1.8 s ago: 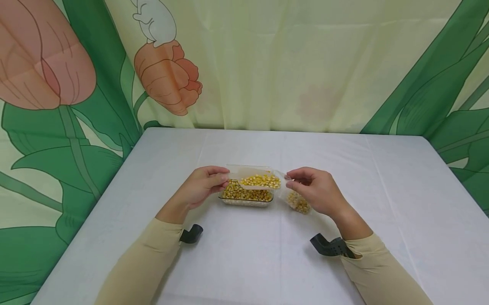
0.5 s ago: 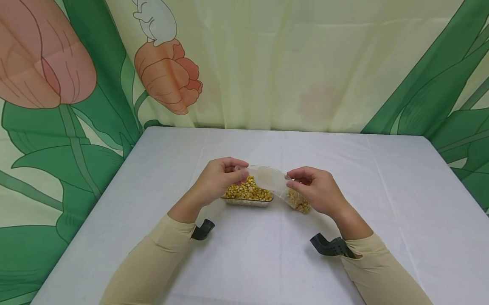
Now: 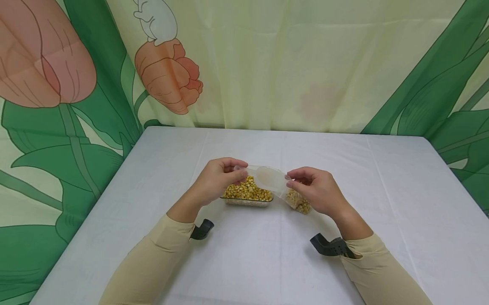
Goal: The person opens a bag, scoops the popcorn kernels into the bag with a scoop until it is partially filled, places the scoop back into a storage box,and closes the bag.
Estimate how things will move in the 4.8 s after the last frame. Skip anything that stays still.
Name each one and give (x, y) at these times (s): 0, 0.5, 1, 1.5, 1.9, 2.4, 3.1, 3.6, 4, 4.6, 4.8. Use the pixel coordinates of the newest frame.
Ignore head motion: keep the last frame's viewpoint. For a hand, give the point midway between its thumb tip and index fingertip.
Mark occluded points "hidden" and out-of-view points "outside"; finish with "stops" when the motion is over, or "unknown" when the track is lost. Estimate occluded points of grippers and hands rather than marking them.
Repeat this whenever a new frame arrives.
translucent plastic scoop: (268, 178) (265, 177) (255, 174) (237, 175) (223, 178) (220, 178) (227, 182) (230, 186) stops
left hand: (250, 171) (244, 171) (230, 169) (212, 165) (204, 161) (212, 161) (215, 169) (216, 178) stops

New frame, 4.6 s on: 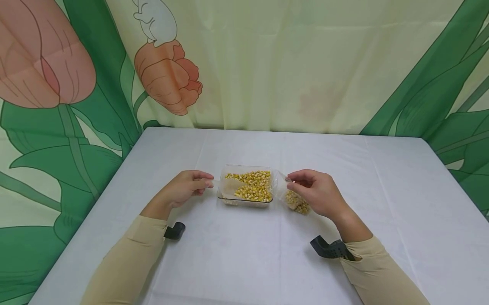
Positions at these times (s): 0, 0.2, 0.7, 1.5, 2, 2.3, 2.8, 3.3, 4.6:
translucent plastic scoop: (231, 186) (231, 185) (235, 181) (248, 178) (264, 180) (268, 180) (269, 180) (267, 177) (237, 172)
left hand: (214, 182) (213, 180) (210, 177) (222, 173) (236, 174) (243, 173) (250, 173) (248, 168) (208, 162)

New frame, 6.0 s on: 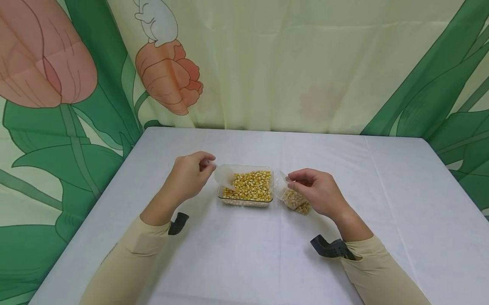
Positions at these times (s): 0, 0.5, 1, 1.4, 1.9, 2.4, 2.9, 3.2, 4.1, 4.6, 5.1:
translucent plastic scoop: (225, 176) (230, 176) (233, 178) (235, 180) (239, 180) (238, 179) (237, 175) (241, 173) (259, 177) (264, 180) (269, 181)
left hand: (216, 164) (215, 168) (215, 172) (216, 175) (219, 174) (213, 173) (210, 170) (212, 169) (229, 172) (240, 171) (248, 174)

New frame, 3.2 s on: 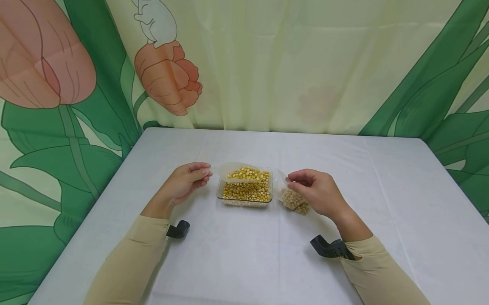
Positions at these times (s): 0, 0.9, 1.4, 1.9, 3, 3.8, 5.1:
translucent plastic scoop: (240, 174) (258, 178) (263, 180) (267, 181) (265, 178) (232, 174) (224, 180)
left hand: (211, 170) (228, 172) (238, 172) (246, 174) (244, 171) (207, 165) (200, 169)
right hand: (292, 183) (291, 183) (291, 183) (291, 183) (291, 183) (290, 183) (279, 184)

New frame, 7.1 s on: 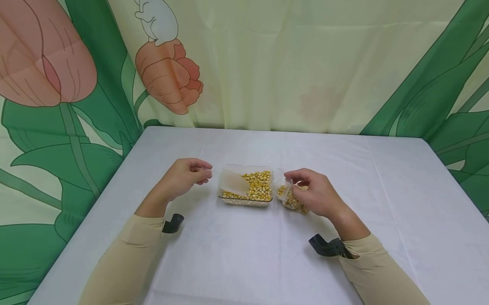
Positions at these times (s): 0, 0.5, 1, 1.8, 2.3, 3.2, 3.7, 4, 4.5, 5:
translucent plastic scoop: (233, 182) (239, 186) (239, 185) (243, 180) (253, 174) (264, 177) (266, 175) (263, 174) (247, 172) (242, 180)
left hand: (213, 171) (221, 181) (219, 181) (216, 175) (223, 171) (243, 167) (244, 165) (239, 165) (221, 165) (218, 174)

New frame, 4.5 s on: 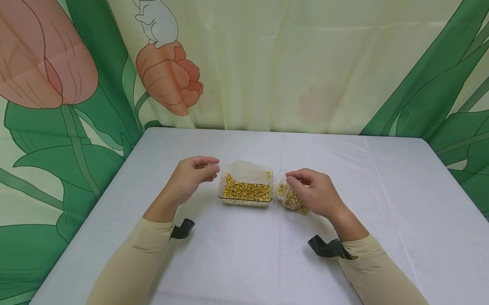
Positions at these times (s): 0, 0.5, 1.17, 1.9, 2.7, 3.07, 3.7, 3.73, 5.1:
translucent plastic scoop: (247, 172) (242, 180) (241, 183) (241, 183) hidden hidden hidden hidden hidden
left hand: (220, 165) (218, 174) (216, 179) (221, 160) (286, 167) (292, 172) (289, 170) (289, 170) (285, 169)
right hand: (291, 178) (297, 173) (297, 174) (298, 173) (304, 172) (304, 171) (307, 184) (307, 186) (324, 171)

